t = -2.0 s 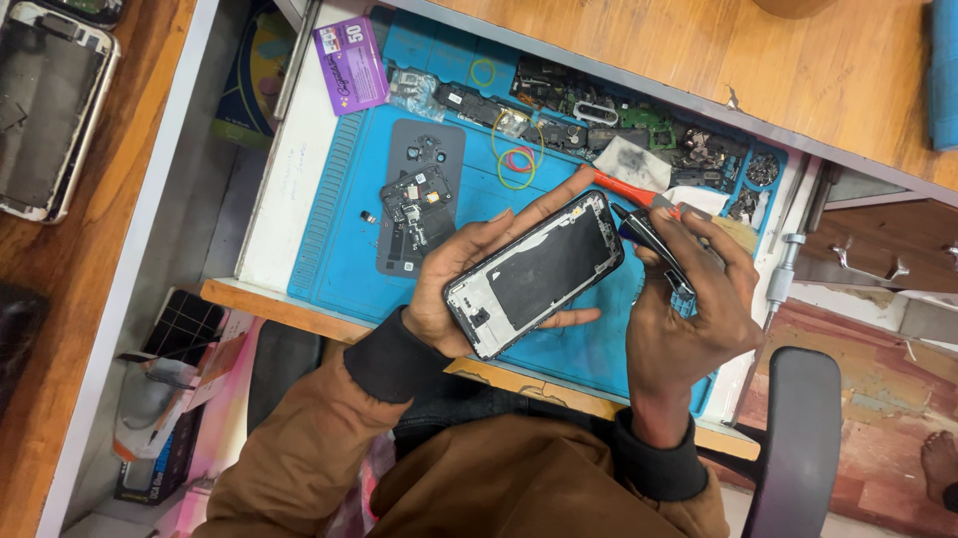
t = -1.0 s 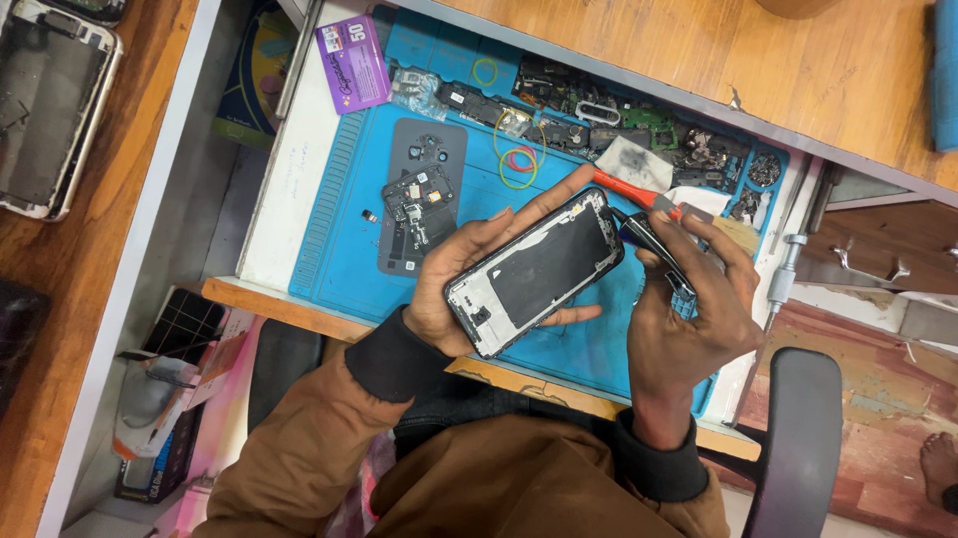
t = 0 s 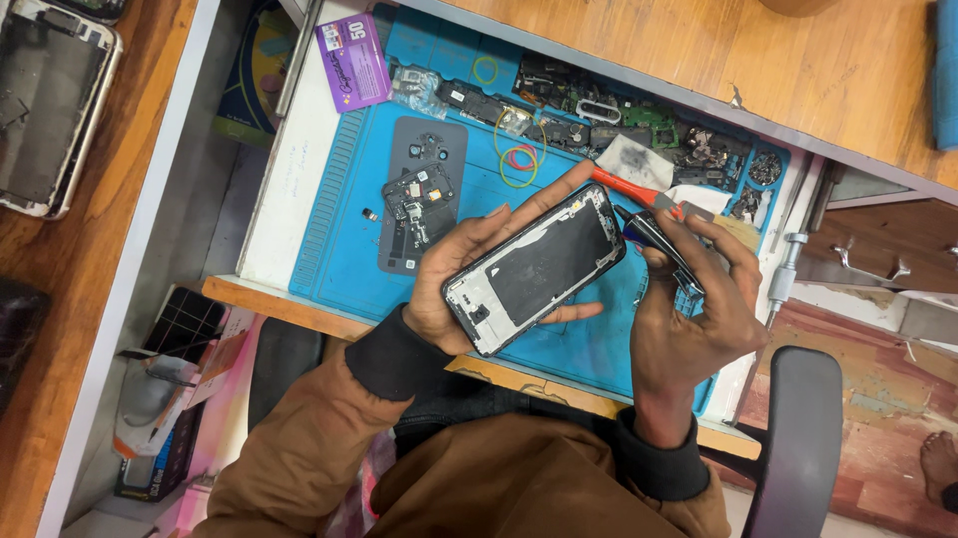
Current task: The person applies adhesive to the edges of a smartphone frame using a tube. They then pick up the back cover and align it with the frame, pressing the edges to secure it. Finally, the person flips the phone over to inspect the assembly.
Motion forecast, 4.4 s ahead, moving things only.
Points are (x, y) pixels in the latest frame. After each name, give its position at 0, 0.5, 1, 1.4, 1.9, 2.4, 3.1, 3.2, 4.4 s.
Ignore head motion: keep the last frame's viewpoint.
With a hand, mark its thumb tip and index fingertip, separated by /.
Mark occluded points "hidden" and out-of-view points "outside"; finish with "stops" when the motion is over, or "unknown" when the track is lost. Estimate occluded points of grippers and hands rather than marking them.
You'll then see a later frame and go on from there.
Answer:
smartphone frame: (534, 269) (535, 267) (560, 343) (551, 343) (520, 317) (530, 323) stops
blue and red adhesive tube: (665, 251) (707, 246) (630, 263) (607, 236) (574, 212) (587, 227) stops
small black tube cap: hidden hidden hidden hidden hidden (669, 203) (637, 197) (637, 199) (632, 208)
left hand: (495, 202)/(580, 171) (495, 197)/(584, 170) (513, 255)/(618, 228) (505, 265)/(602, 212) (464, 239)/(574, 187) (508, 255)/(586, 197) stops
right hand: (651, 246)/(668, 220) (699, 238)/(713, 219) (660, 256)/(620, 259) (625, 253)/(586, 246) (628, 266)/(612, 234) (668, 213)/(683, 187) (639, 207)/(655, 179) (641, 206)/(656, 181) (634, 219)/(653, 185)

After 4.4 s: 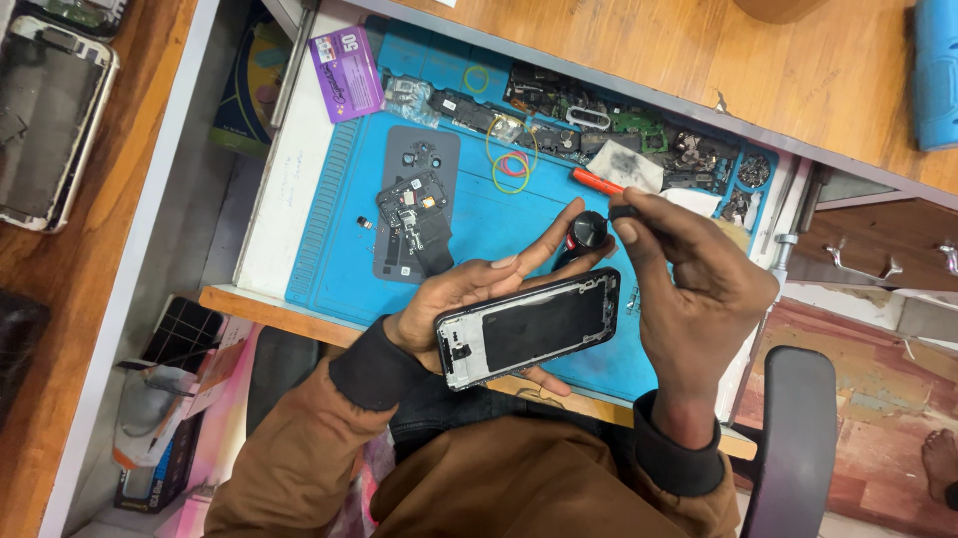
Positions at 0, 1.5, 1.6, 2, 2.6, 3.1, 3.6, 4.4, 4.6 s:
smartphone frame: (527, 329) (478, 237) (478, 235) (478, 236) (475, 238) (473, 240) (470, 241) (462, 237) (465, 234)
blue and red adhesive tube: (585, 236) (563, 216) stops
left hand: (506, 259)/(582, 208) (406, 266)/(468, 135) (394, 249)/(468, 129) (382, 210)/(462, 122) (376, 207)/(459, 122) (375, 206)/(461, 124) (374, 204)/(460, 126) (363, 199)/(447, 127) (373, 200)/(448, 126)

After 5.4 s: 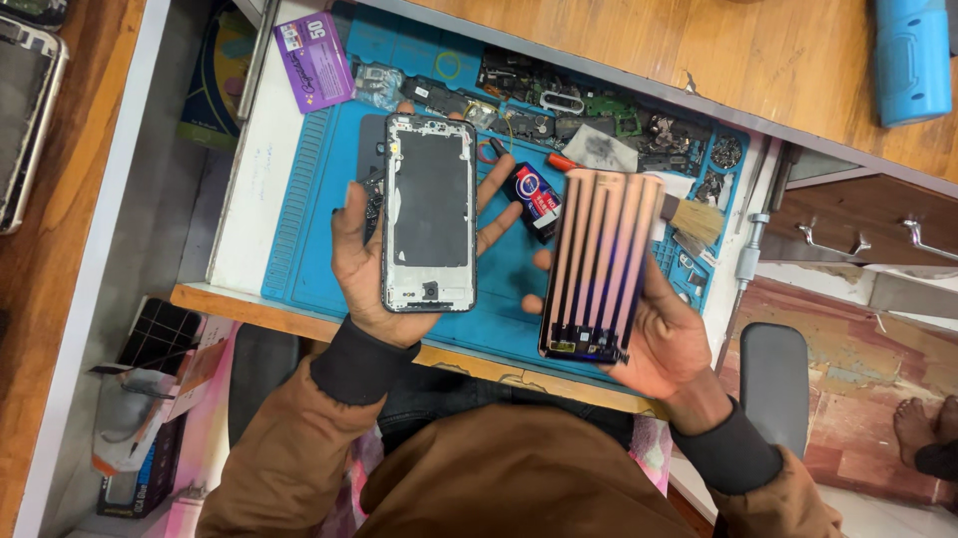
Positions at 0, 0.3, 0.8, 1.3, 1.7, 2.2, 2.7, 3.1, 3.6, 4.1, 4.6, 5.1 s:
smartphone frame: (431, 212) (421, 214) (419, 213) (420, 211) (440, 216) (438, 225) (460, 245) (472, 239) (473, 244) (473, 233) stops
phone panel with copper and black striped back: (600, 266) (608, 275) (606, 259) (618, 204) (621, 208) (578, 189) (598, 189) (625, 177) (641, 171) (644, 163) (720, 152) (741, 154)
left hand: (340, 187)/(446, 127) (344, 172)/(387, 108) (352, 170)/(434, 127) (354, 169)/(425, 121) (390, 189)/(454, 127) (385, 237)/(467, 136) (399, 255)/(488, 151) (415, 260)/(482, 149) (410, 258)/(490, 155) (428, 243)/(487, 159) (455, 254)/(487, 160) (465, 265)/(482, 157)
right hand: (654, 252)/(570, 232) (682, 267)/(581, 232) (676, 275)/(579, 212) (674, 233)/(586, 161) (620, 229)/(586, 174) (561, 243)/(561, 153) (576, 239)/(571, 150) (605, 235)/(601, 144) (686, 200)/(595, 139) (729, 162)/(585, 131) (777, 223)/(681, 145) (747, 223)/(730, 143)

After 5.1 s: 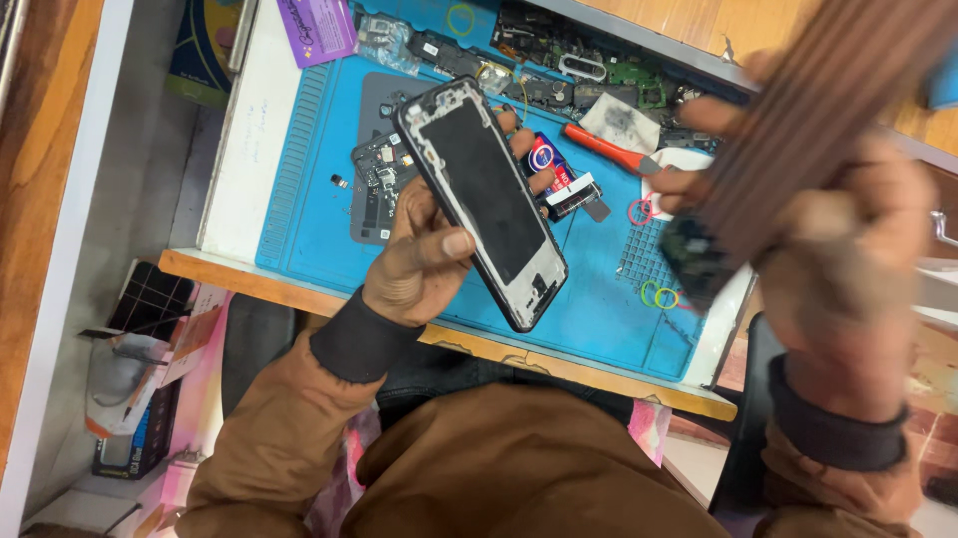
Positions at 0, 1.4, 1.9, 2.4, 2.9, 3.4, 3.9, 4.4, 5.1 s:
phone panel with copper and black striped back: (793, 127) (561, 198) (554, 202) (539, 206) (527, 207) (527, 207) (526, 202) (530, 199) (532, 195)
left hand: (471, 243)/(494, 121) (500, 279)/(510, 135) (500, 282)/(503, 179) (500, 269)/(503, 176) (498, 265)/(492, 177) (501, 264)/(492, 172) (503, 264)/(496, 174) stops
right hand: (795, 208)/(779, 114) (541, 282)/(571, 156) (532, 284)/(565, 163) (528, 285)/(549, 166) (526, 286)/(541, 165) (521, 293)/(543, 169) (521, 291)/(553, 154) (519, 292)/(553, 155) (515, 287)/(564, 143)

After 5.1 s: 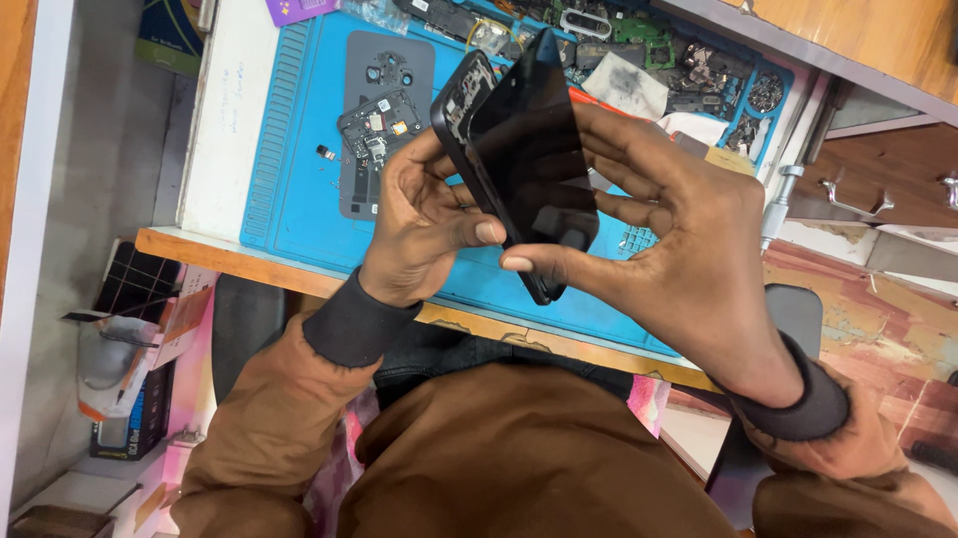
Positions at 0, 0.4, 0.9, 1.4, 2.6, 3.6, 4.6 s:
smartphone frame: (479, 176) (482, 169) (479, 170) (476, 170) (482, 174) (515, 173) (491, 134)
phone panel with copper and black striped back: (536, 161) (541, 159) (535, 162) (536, 162) (523, 167) (669, 150) (645, 159)
left hand: (504, 231)/(493, 133) (504, 225)/(492, 117) (500, 231)/(492, 126) (498, 240)/(488, 143) (503, 235)/(500, 133) (535, 220)/(485, 93) (547, 146)/(421, 51)
right hand: (516, 263)/(572, 103) (527, 257)/(570, 102) (523, 259)/(562, 110) (521, 254)/(570, 111) (512, 263)/(552, 116) (686, 221)/(612, 110) (567, 289)/(640, 146)

